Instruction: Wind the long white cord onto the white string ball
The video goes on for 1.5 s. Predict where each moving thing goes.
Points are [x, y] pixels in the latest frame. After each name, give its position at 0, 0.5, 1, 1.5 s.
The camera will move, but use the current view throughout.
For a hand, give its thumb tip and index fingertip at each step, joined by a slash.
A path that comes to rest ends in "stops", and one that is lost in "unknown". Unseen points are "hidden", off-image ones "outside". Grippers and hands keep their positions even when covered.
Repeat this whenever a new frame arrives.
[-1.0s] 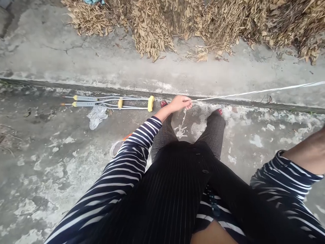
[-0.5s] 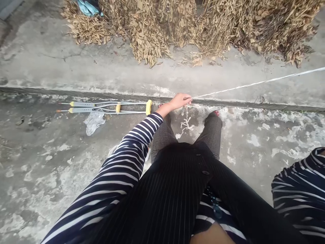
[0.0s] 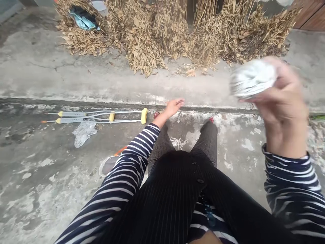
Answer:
white string ball: hidden [210, 92] [213, 99] [199, 113]
long white cord: [191, 112] [191, 123] [191, 123] [181, 121]
left hand: [182, 105]/[185, 103] [204, 99]/[204, 104] [192, 124]/[190, 129] [187, 111]/[186, 118]

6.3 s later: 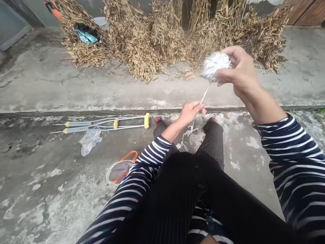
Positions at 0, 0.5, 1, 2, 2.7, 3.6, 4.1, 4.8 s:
white string ball: [216, 67] [214, 85] [200, 117] [195, 129] [185, 102] [195, 68] [188, 85] [197, 77]
long white cord: [199, 107] [197, 114] [187, 123] [180, 127] [179, 125] [188, 127] [181, 119] [187, 124]
left hand: [207, 102]/[204, 111] [201, 108]/[201, 116] [195, 110]/[194, 115] [186, 114]/[180, 120] [187, 106]/[186, 104] [190, 143]/[188, 145] [189, 94]/[186, 85] [188, 126]/[189, 131]
right hand: [213, 79]/[220, 58] [207, 93]/[214, 78] [203, 119]/[196, 110] [196, 131]/[192, 122] [182, 108]/[186, 94] [189, 69]/[199, 55] [187, 89]/[191, 76] [195, 79]/[202, 67]

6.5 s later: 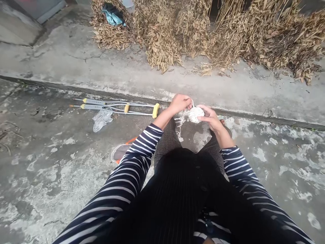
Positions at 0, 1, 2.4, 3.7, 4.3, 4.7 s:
white string ball: [196, 115] [207, 110] [216, 86] [217, 80] [219, 92] [247, 60]
long white cord: [183, 117] [185, 123] [196, 121] [197, 119] [198, 112] [199, 119]
left hand: [191, 101]/[191, 106] [194, 107]/[192, 112] [206, 101]/[207, 107] [194, 116]/[195, 108] [201, 112]/[202, 114] [197, 127]/[196, 130]
right hand: [196, 118]/[196, 108] [212, 109]/[203, 104] [217, 85]/[216, 78] [218, 80]/[220, 71] [222, 90]/[220, 87] [257, 55]/[251, 47]

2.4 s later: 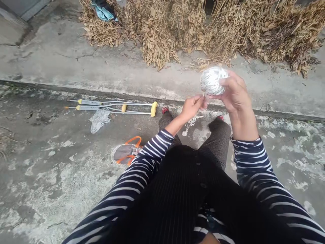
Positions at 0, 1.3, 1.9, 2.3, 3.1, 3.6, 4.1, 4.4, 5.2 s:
white string ball: [214, 81] [215, 74] [217, 87] [247, 52] [226, 73] [218, 73] [221, 79] [234, 71] [217, 83]
long white cord: [195, 117] [197, 115] [197, 109] [198, 116] [201, 114] [194, 115] [200, 111] [196, 120] [202, 120]
left hand: [205, 97]/[206, 104] [193, 112]/[193, 105] [200, 109]/[200, 111] [196, 124]/[195, 126] [202, 117]/[202, 121] [194, 112]/[195, 104] [200, 114]/[202, 118] [190, 128]/[192, 130] [207, 117]/[204, 124]
right hand: [216, 80]/[215, 73] [216, 74]/[219, 65] [221, 85]/[218, 82] [256, 47]/[250, 39] [231, 70]/[232, 64] [222, 74]/[224, 62] [227, 75]/[226, 75] [240, 67]/[237, 66] [211, 88]/[222, 76]

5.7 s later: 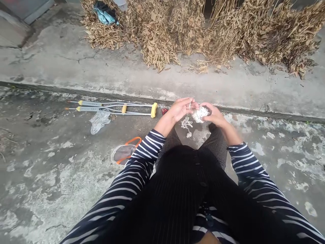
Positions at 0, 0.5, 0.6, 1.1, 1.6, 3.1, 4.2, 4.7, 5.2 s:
white string ball: [201, 114] [201, 116] [207, 111] [218, 93] hidden [247, 68] [228, 80] [224, 84] [220, 86]
long white cord: [188, 114] [189, 120] [188, 121] [198, 118] [191, 111] [199, 115] [196, 120] [195, 117] [193, 116]
left hand: [194, 99]/[195, 103] [195, 102]/[195, 106] [196, 105]/[195, 108] [194, 118]/[193, 116] [187, 120]/[187, 122] [194, 124]/[195, 127] [194, 124]/[194, 128] [192, 125]/[194, 125] [190, 120]/[192, 115]
right hand: [202, 118]/[200, 107] [203, 119]/[201, 110] [208, 114]/[205, 105] [224, 89]/[213, 82] unknown

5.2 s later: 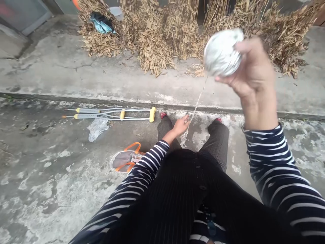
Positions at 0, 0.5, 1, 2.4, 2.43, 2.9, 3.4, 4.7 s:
white string ball: [216, 89] [213, 92] [212, 91] [204, 94] [206, 93] [234, 66] hidden [205, 88]
long white cord: [191, 119] [198, 109] [195, 122] [191, 123] [190, 124] [196, 119] hidden [189, 128]
left hand: [189, 123]/[191, 118] [200, 109]/[203, 114] [197, 116]/[199, 110] [201, 103]/[203, 98] [203, 102]/[204, 99] [196, 125]/[195, 128] [186, 128]/[186, 121] [204, 99]/[204, 97]

